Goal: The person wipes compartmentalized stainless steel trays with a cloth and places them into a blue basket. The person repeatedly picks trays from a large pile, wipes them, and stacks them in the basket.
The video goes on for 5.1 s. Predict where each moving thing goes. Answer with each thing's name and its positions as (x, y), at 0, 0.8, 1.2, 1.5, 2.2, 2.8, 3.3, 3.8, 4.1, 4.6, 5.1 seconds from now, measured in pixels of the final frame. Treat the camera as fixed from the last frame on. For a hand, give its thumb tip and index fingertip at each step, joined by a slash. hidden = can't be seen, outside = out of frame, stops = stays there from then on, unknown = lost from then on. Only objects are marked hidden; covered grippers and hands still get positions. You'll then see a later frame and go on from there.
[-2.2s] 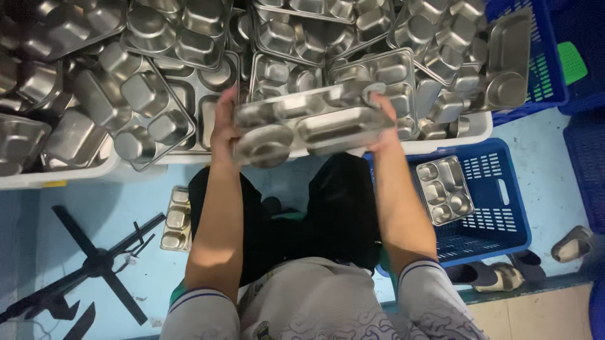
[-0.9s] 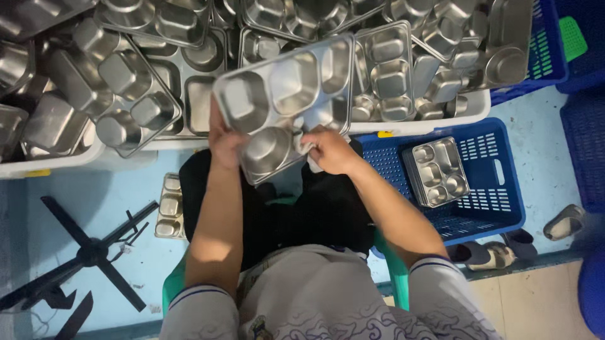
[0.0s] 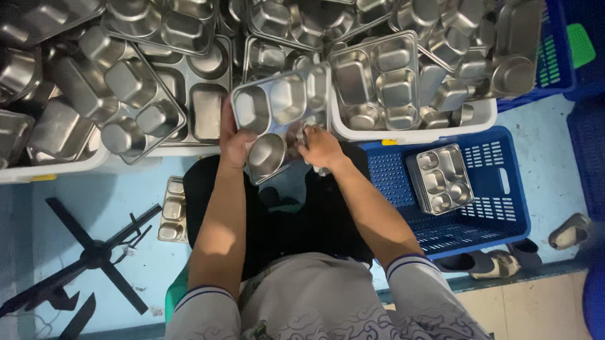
steel compartment tray: (281, 118) (269, 125) (278, 128) (287, 126) (312, 121) (297, 93) (279, 71) (392, 99) (411, 180) (393, 223) (457, 189)
gray wiping cloth: (309, 142) (291, 154) (319, 82) (329, 125) (270, 94) (275, 163) (433, 134) (434, 182) (509, 231) (435, 285) (458, 247)
left hand: (249, 137)/(235, 90) (234, 148)/(218, 111) (239, 154)/(230, 109) (240, 149)/(232, 104) (253, 125)/(245, 98) (238, 128)/(239, 101) (195, 115)/(210, 82) (321, 138)/(325, 102) (397, 156)/(393, 128) (394, 202)/(394, 197) (428, 205)/(424, 182)
right hand: (299, 144)/(307, 131) (290, 144)/(292, 134) (313, 132)/(313, 96) (318, 127)/(325, 106) (277, 163)/(282, 110) (266, 179)/(274, 152) (452, 154)/(446, 125) (434, 176)/(443, 165) (502, 233)/(512, 225) (436, 280)/(438, 276) (459, 246)/(463, 239)

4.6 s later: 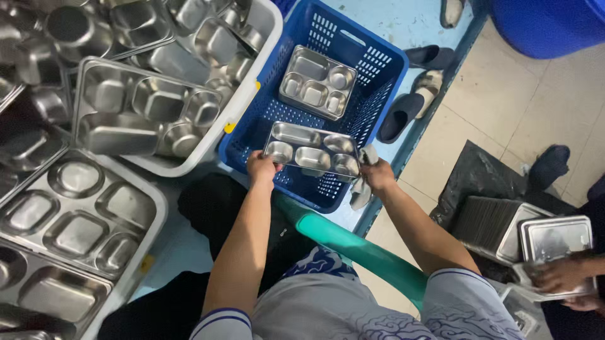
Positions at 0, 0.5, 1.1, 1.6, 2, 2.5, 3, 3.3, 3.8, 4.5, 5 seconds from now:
steel compartment tray: (312, 150) (315, 71) stops
steel compartment tray: (80, 212) (80, 212) (80, 212) (80, 212) (93, 201) (68, 215) (93, 212) (89, 222) (75, 258) (85, 242) (94, 207)
gray wiping cloth: (365, 170) (342, 132) (130, 195) (132, 225) (148, 192) (149, 194) (75, 170) (51, 173) (49, 244) (79, 176) (38, 121)
left hand: (275, 155)/(271, 151) (287, 135)/(268, 121) (101, 213)/(104, 203) (114, 230)/(104, 223) (83, 243)/(80, 251) (34, 271)/(48, 266) (73, 279)/(99, 274) (76, 283)/(86, 264) (36, 307)/outside outside (75, 296)/(32, 283)
right hand: (361, 168)/(361, 161) (341, 130)/(339, 122) (147, 146)/(144, 148) (122, 195)/(108, 205) (146, 173)/(131, 169) (150, 173)/(135, 172) (90, 163)/(67, 149) (25, 162)/(20, 160) (42, 231)/(47, 221) (83, 151)/(71, 165) (105, 148)/(64, 116)

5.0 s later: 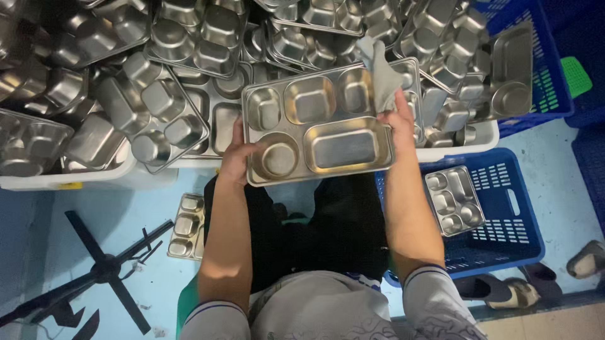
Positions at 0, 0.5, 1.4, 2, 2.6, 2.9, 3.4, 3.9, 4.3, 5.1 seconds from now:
steel compartment tray: (318, 125) (304, 137) (267, 131) (266, 130) (267, 134) (266, 136) (270, 137) (279, 127) (301, 139) (301, 147)
gray wiping cloth: (382, 76) (379, 92) (293, 130) (297, 123) (291, 150) (293, 155) (299, 141) (320, 140) (358, 129) (313, 103)
left hand: (256, 148)/(247, 117) (250, 137)/(245, 123) (235, 150)/(221, 142) (235, 149)/(222, 142) (235, 152)/(221, 145) (233, 150)/(219, 146) (239, 152)/(226, 141) (254, 150)/(234, 134) (274, 174)/(282, 147) (286, 160)/(265, 140)
right hand: (385, 117)/(388, 84) (367, 99)/(369, 95) (292, 147)/(290, 138) (297, 137)/(293, 132) (292, 152)/(290, 149) (292, 144)/(292, 135) (295, 140)/(299, 140) (330, 133)/(325, 125) (356, 136)/(364, 126) (303, 127)/(298, 121)

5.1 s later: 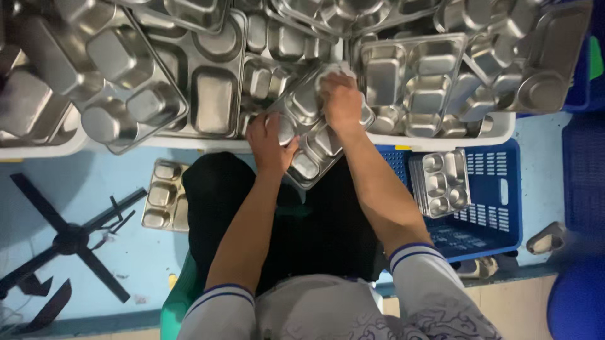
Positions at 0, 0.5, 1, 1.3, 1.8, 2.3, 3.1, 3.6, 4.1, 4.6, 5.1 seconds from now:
steel compartment tray: (314, 125) (312, 129) (312, 124) (310, 123) (307, 125) (313, 121) (303, 115) (303, 114) (286, 106) (275, 65) (327, 125)
gray wiping cloth: (337, 76) (310, 96) (318, 72) (315, 74) (318, 132) (355, 160) (331, 134) (306, 158) (299, 166) (368, 100) (398, 89)
left hand: (297, 141)/(276, 115) (295, 141)/(272, 115) (298, 139)/(274, 115) (297, 140)/(274, 114) (296, 140)/(271, 115) (280, 123)/(258, 99) (265, 124)/(273, 128) (269, 123)/(272, 131) (255, 128)/(264, 128) (240, 114)/(259, 110) (260, 110)/(258, 63)
right hand: (321, 103)/(315, 95) (310, 102)/(303, 95) (313, 86)/(309, 82) (309, 88)/(308, 85) (318, 141)/(313, 131) (363, 144)/(364, 144) (328, 124)/(333, 119) (307, 139)/(302, 134) (307, 159)/(309, 151) (391, 97)/(389, 81) (396, 129)/(409, 98)

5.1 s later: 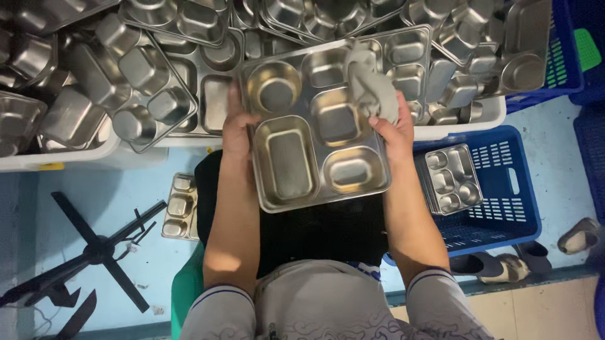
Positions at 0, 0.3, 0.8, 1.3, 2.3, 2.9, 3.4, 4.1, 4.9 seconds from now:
steel compartment tray: (315, 125) (307, 126) (299, 90) (408, 115) (430, 215) (457, 186) stops
gray wiping cloth: (371, 85) (380, 101) (397, 135) (422, 203) (427, 282) (433, 198) (328, 134) (313, 128) (330, 119)
left hand: (251, 114)/(247, 76) (252, 109)/(261, 101) (241, 94)/(243, 82) (322, 125)/(349, 99) (418, 200)/(415, 178) (423, 193)/(431, 175) (314, 130)/(311, 118) (319, 130)/(318, 114) (276, 108)/(269, 106)
right hand: (374, 120)/(382, 92) (390, 122)/(399, 99) (401, 133)/(402, 118) (426, 183)/(436, 167) (456, 272)/(436, 276) (458, 196)/(450, 174) (368, 120)/(364, 118) (304, 150)/(311, 131) (354, 99)/(365, 95)

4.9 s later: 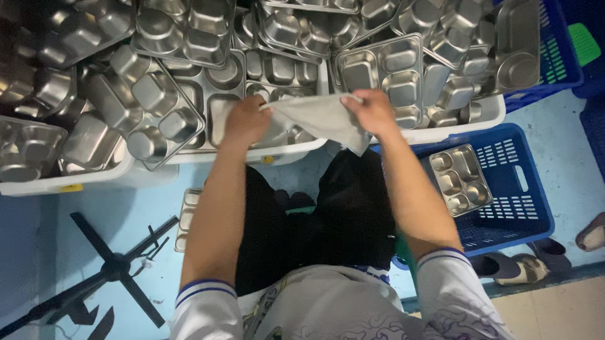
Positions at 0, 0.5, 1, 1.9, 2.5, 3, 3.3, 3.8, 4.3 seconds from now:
steel compartment tray: hidden hidden hidden outside outside (235, 4) (277, 44) (321, 109) (321, 114)
gray wiping cloth: (321, 119) (302, 113) (322, 102) (314, 124) (321, 119) (322, 101) (330, 85) (355, 63) (382, 65)
left hand: (270, 111)/(264, 110) (315, 125)/(311, 122) (299, 104)/(288, 90) outside outside (209, 70)/(219, 57) (225, 98)/(242, 89) (242, 122)/(240, 120) (244, 128)/(261, 118)
right hand: (343, 98)/(353, 94) (318, 120)/(311, 117) (320, 110)/(320, 108) (319, 132)/(317, 127) (325, 126)/(326, 117) (332, 113)/(326, 104) (339, 87)/(330, 80) (395, 86)/(374, 75) (403, 90)/(383, 81)

